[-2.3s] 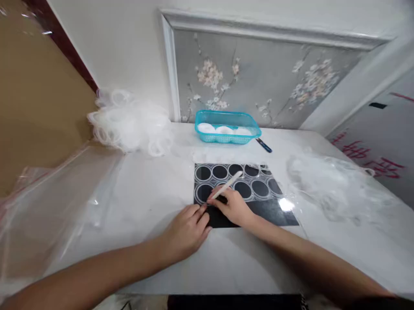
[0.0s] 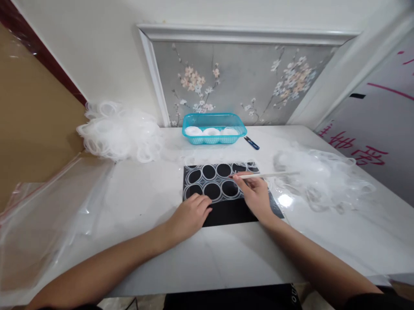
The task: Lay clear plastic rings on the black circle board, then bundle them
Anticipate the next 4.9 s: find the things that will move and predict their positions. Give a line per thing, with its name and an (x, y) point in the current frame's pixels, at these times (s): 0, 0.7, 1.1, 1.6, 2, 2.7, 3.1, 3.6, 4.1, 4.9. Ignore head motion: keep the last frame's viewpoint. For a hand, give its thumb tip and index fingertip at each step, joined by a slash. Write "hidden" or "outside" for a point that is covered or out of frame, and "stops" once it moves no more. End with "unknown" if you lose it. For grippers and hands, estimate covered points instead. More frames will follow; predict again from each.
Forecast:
white stick-shaped picking tool: (267, 175) (232, 184) (226, 191) (250, 183) (251, 184) (238, 191) (271, 180) (268, 179) (268, 181) (267, 171)
left hand: (212, 207)/(213, 205) (214, 221)/(211, 216) (212, 222)/(214, 212) (229, 224)/(227, 209) (235, 223)/(231, 209) (235, 224)/(233, 206) (239, 222)/(238, 205) (254, 214)/(247, 194) stops
right hand: (235, 177)/(232, 178) (217, 196)/(214, 198) (223, 179)/(216, 180) (235, 192)/(232, 194) (235, 193)/(232, 194) (242, 178)/(235, 179) (257, 181)/(251, 184) (250, 184)/(246, 186) (250, 186)/(246, 188) (262, 164)/(253, 163)

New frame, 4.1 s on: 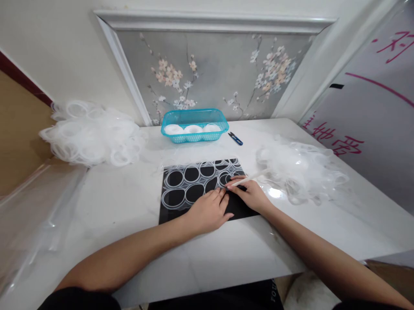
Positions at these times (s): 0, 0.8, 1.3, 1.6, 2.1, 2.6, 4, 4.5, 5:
white stick-shaped picking tool: (246, 180) (244, 170) (327, 163) (269, 173) (261, 174) (250, 178) hidden (251, 178) (254, 192)
clear plastic sheet of die-cut rings: (202, 181) (202, 181) (201, 179) (201, 180) (201, 179) (201, 179) (213, 197) (200, 185) (204, 199)
left hand: (233, 215)/(228, 195) (230, 214)/(227, 195) (229, 208)/(227, 199) (241, 207)/(239, 194) (242, 204)/(240, 190) (241, 204)/(240, 189) (190, 203)/(200, 207) (181, 208)/(181, 201) (172, 223)/(166, 227)
right hand: (229, 186)/(225, 188) (240, 163)/(232, 162) (282, 154)/(275, 153) (246, 175)/(241, 177) (242, 181)/(238, 181) (251, 172)/(242, 170) unknown

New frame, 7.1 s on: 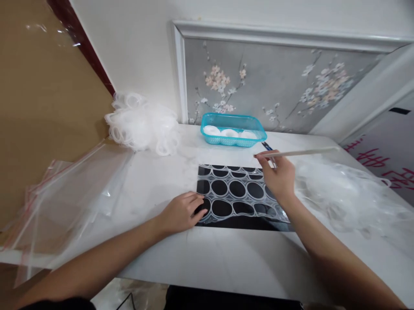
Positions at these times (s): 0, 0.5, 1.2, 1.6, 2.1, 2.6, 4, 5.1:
white stick-shaped picking tool: (298, 153) (240, 179) (230, 207) (315, 137) (258, 183) (260, 184) (260, 186) (286, 197)
left hand: (206, 211)/(205, 206) (216, 229)/(218, 205) (217, 229)/(220, 204) (214, 228)/(218, 206) (241, 229)/(237, 206) (237, 226)/(235, 206) (237, 227)/(236, 206) (234, 191)/(231, 196)
right hand: (258, 158)/(255, 160) (226, 192)/(222, 193) (226, 199)/(219, 199) (269, 142)/(262, 141) (240, 195)/(237, 196) (241, 196)/(239, 195) (241, 196)/(237, 196) (269, 199)/(264, 204)

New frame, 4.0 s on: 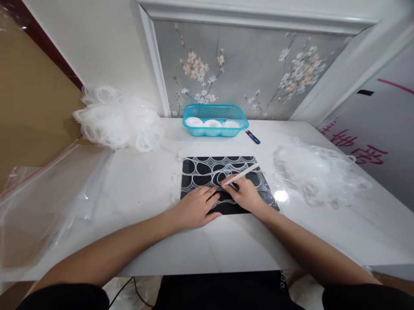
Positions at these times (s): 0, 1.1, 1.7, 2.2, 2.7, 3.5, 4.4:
white stick-shaped picking tool: (241, 174) (264, 182) (268, 193) (271, 191) (273, 189) (304, 152) (323, 126)
clear plastic sheet of die-cut rings: (221, 177) (220, 182) (218, 183) (216, 182) (219, 181) (218, 187) (218, 187)
bundle of clear plastic rings: hidden hidden hidden hidden hidden (280, 170) (253, 142)
left hand: (221, 215)/(220, 195) (217, 182)/(214, 187) (227, 185)/(219, 189) (225, 133)/(227, 135) (249, 147)/(248, 142) (268, 152)/(258, 161) (247, 161)/(241, 165)
right hand: (224, 185)/(221, 186) (249, 186)/(245, 191) (261, 194)/(256, 206) unknown

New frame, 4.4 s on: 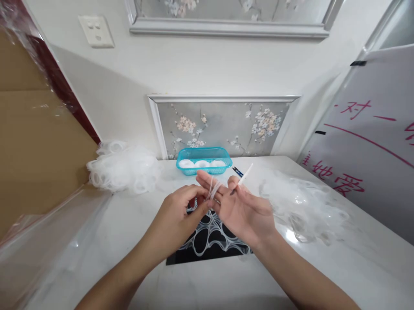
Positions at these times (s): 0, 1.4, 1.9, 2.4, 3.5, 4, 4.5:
white stick-shaped picking tool: (243, 179) (244, 200) (239, 202) (234, 219) (250, 198) (233, 204) (264, 177)
clear plastic sheet of die-cut rings: (208, 234) (212, 220) (210, 219) (211, 217) (214, 216) (213, 216) (206, 232)
bundle of clear plastic rings: (213, 189) hidden hidden (241, 205) hidden hidden (236, 201)
left hand: (213, 201)/(212, 204) (246, 255)/(233, 224) (245, 252)/(230, 222) (244, 252)/(230, 220) (252, 246)/(240, 214) (251, 247)/(240, 214) (222, 191)/(228, 192)
right hand: (236, 186)/(229, 192) (233, 207)/(232, 208) (231, 210)/(230, 211) (231, 214)/(225, 213) (240, 206)/(237, 205) (243, 200)/(237, 199) (248, 188)/(248, 190)

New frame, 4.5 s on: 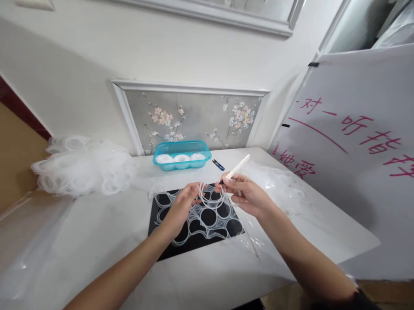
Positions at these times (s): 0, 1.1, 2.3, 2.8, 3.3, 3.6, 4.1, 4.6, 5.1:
white stick-shaped picking tool: (236, 169) (212, 193) (201, 180) (200, 185) (198, 191) (202, 191) (196, 195) (197, 193) (223, 185)
bundle of clear plastic rings: (212, 194) (189, 202) (178, 198) (209, 194) (169, 217) (187, 198) (184, 200) (188, 208) (190, 201)
right hand: (222, 180)/(222, 183) (207, 232)/(202, 232) (189, 196)/(186, 196) (211, 168)/(211, 170) (204, 201)/(201, 204) (197, 207)/(194, 208) (181, 212)/(177, 212) (185, 202)/(182, 206) (229, 177)/(227, 180)

